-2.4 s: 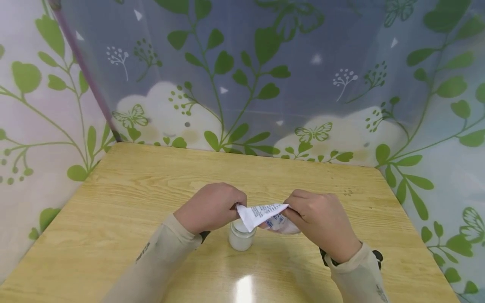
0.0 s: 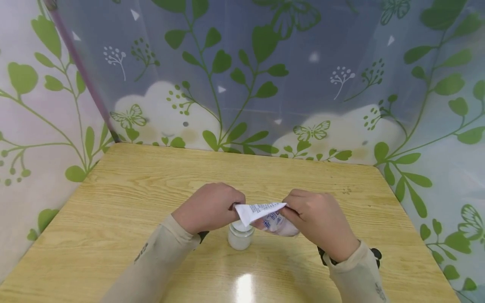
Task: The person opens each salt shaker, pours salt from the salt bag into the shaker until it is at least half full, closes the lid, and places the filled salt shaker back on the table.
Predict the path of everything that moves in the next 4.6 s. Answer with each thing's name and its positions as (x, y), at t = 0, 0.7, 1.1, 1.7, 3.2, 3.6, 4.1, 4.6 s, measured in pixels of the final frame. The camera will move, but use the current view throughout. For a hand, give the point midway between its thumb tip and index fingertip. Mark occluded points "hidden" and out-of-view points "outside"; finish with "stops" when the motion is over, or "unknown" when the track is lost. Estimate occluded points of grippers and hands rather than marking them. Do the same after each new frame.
left hand: (239, 211) (253, 207) (261, 209) (257, 218) (247, 211) stops

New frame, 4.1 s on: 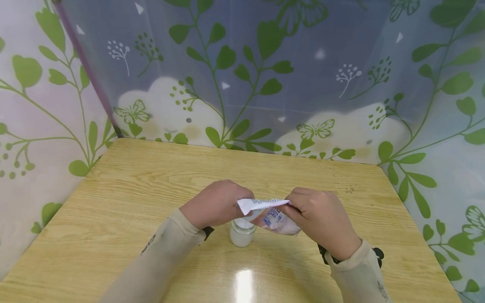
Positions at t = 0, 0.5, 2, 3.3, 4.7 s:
left hand: (248, 210) (250, 211) (261, 208) (262, 207) (263, 215)

